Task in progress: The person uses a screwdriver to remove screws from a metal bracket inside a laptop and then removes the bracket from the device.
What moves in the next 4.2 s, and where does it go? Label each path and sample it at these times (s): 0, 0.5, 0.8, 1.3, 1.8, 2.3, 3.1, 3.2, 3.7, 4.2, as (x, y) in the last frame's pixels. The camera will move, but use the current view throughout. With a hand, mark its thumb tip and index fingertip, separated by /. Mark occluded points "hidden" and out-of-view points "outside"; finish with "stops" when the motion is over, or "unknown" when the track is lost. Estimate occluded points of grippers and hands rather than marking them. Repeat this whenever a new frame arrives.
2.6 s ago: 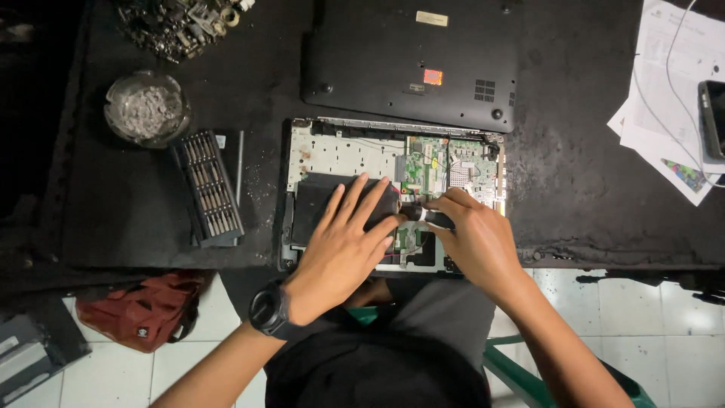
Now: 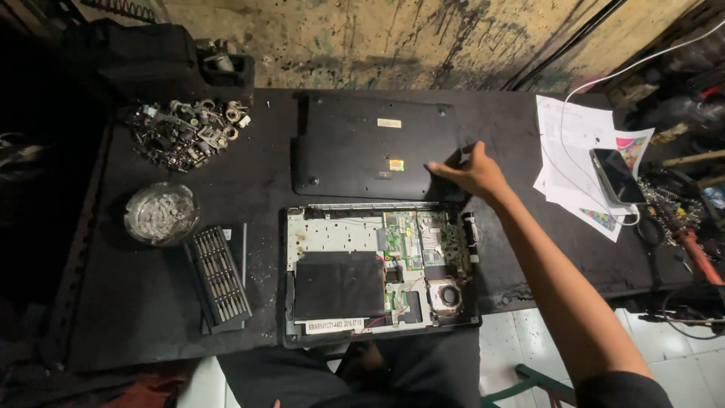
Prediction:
black laptop bottom cover: (379, 147) (392, 134) (410, 115) (403, 286) (381, 275) (380, 272) (391, 267) (396, 267) (384, 266) (388, 267)
right hand: (433, 168)/(467, 157) (459, 119)/(463, 130) (499, 115)/(503, 129) (504, 272)/(502, 277) (476, 264)/(472, 268) (471, 263)/(467, 264) (460, 288)/(480, 265) (474, 295)/(488, 290) (477, 315)/(472, 330) (475, 322)/(467, 339)

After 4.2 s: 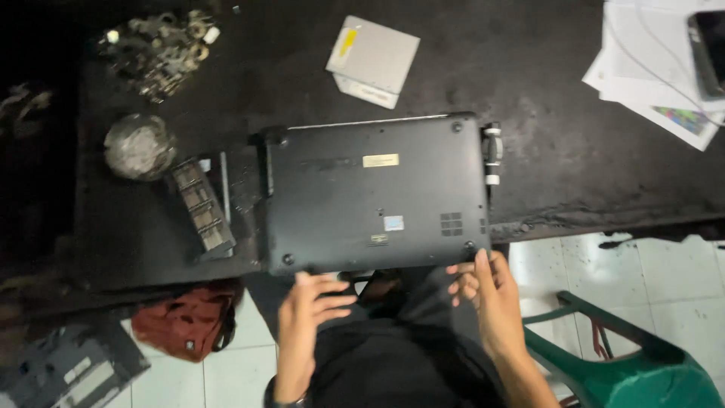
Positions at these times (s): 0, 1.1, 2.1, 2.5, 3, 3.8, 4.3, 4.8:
black laptop bottom cover: (375, 194) (378, 205) (378, 228) (376, 228) (377, 229) (375, 231) (376, 217) (368, 212)
laptop body: (375, 194) (376, 205) (375, 227) (374, 228) (376, 229) (374, 229) (376, 218) (366, 213)
left hand: (301, 277)/(335, 279) (342, 263)/(377, 269) (338, 287)/(364, 309) (275, 291)/(277, 316) (273, 290)/(296, 282) (283, 290)/(297, 281) (282, 287)/(297, 285) (274, 275)/(293, 281)
right hand: (482, 254)/(472, 271) (412, 258)/(386, 287) (483, 277)/(487, 302) (483, 275)/(476, 295) (507, 255)/(476, 244) (484, 138)/(493, 167) (447, 144)/(463, 129) (393, 228)/(390, 178)

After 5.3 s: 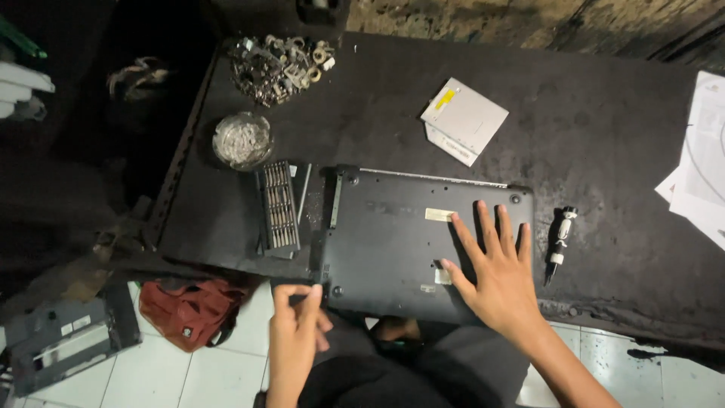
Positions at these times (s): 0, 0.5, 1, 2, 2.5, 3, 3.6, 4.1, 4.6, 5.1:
black laptop bottom cover: (428, 246) (424, 244) (433, 230) stops
laptop body: (428, 246) (424, 244) (433, 230) stops
black and white screwdriver: (561, 240) (561, 240) (561, 240) (610, 183) (577, 156) (568, 155) (576, 152) (575, 152) (490, 142) (476, 149)
left hand: (317, 291)/(312, 299) (404, 230)/(383, 186) (409, 204)/(397, 164) (412, 204)/(397, 168) (414, 203)/(398, 168) (413, 203)/(397, 168) (412, 203)/(396, 167) (412, 202)/(394, 166) (425, 216)/(394, 164) (424, 217)/(392, 164)
right hand: (445, 264)/(454, 214) (445, 251)/(461, 207) (451, 233)/(467, 192) (604, 194)/(639, 163) (574, 169)/(623, 138) (548, 169)/(595, 141) (556, 170)/(616, 139) (546, 165)/(623, 140) (472, 158)/(525, 124) (461, 168)/(505, 131)

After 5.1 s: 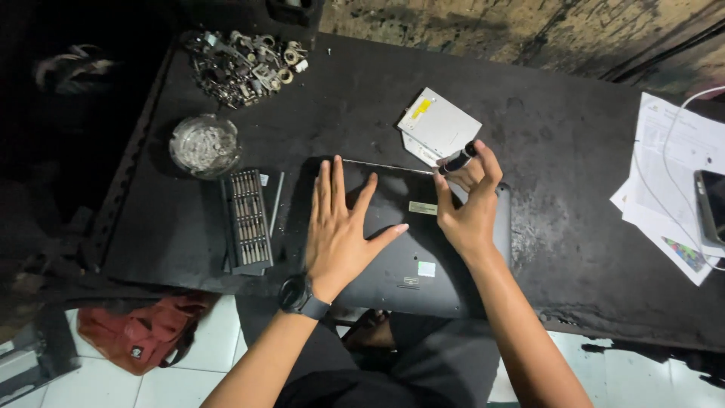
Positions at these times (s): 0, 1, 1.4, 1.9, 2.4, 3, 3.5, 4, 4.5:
black and white screwdriver: (455, 162) (394, 136) (375, 144) (369, 147) (345, 121) (338, 136) (460, 155) (440, 243) (425, 258)
left hand: (405, 231)/(372, 176) (388, 228)/(341, 171) (387, 225)/(343, 170) (386, 225)/(341, 171) (382, 226)/(340, 171) (381, 225)/(339, 172) (390, 227)/(344, 171) stops
right hand: (439, 179)/(484, 145) (384, 154)/(420, 113) (360, 166)/(390, 124) (362, 165)/(378, 126) (336, 142)/(362, 94) (330, 157)/(352, 105) (432, 171)/(496, 135) (428, 257)/(462, 227) (415, 263)/(423, 244)

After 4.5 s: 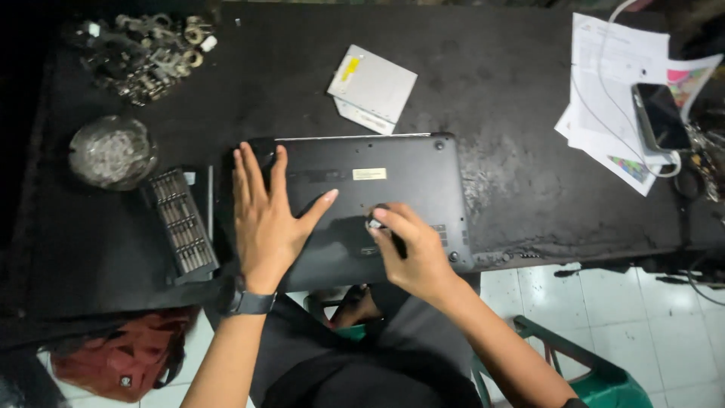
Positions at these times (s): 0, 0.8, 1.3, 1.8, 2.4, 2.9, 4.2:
black and white screwdriver: (376, 223) (516, 210) (495, 207) (498, 206) (507, 251) (499, 250) (449, 262)
right hand: (369, 230)/(370, 210) (487, 218)/(557, 200) (467, 216)/(525, 194) (472, 218)/(522, 197) (484, 258)/(536, 245) (481, 265)/(520, 241) (421, 272)/(471, 266)

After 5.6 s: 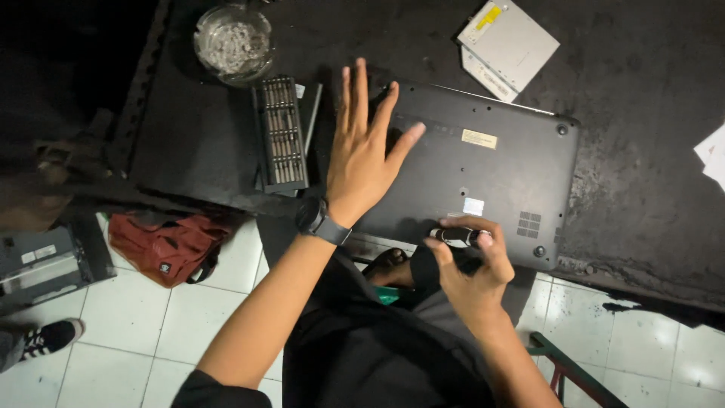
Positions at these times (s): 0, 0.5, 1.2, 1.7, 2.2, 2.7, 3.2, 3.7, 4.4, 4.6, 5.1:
black and white screwdriver: (458, 236) (447, 237) (365, 209) (355, 206) (387, 116) (363, 134) (437, 6) (411, 21) (389, 39) (381, 42) outside
left hand: (420, 130)/(399, 81) (369, 205)/(386, 132) (362, 216)/(373, 141) (336, 225)/(374, 102) (335, 233)/(371, 121) (333, 231)/(367, 114) (418, 160)/(385, 95) (413, 146)/(380, 89) (413, 146)/(380, 84) stops
right hand: (433, 235)/(482, 242) (426, 245)/(472, 238) (357, 222)/(386, 188) (343, 222)/(362, 192) (377, 139)/(415, 96) (355, 149)/(360, 130) (414, 30)/outside (391, 47)/outside (379, 66)/(407, 7) (370, 70)/(385, 13) outside

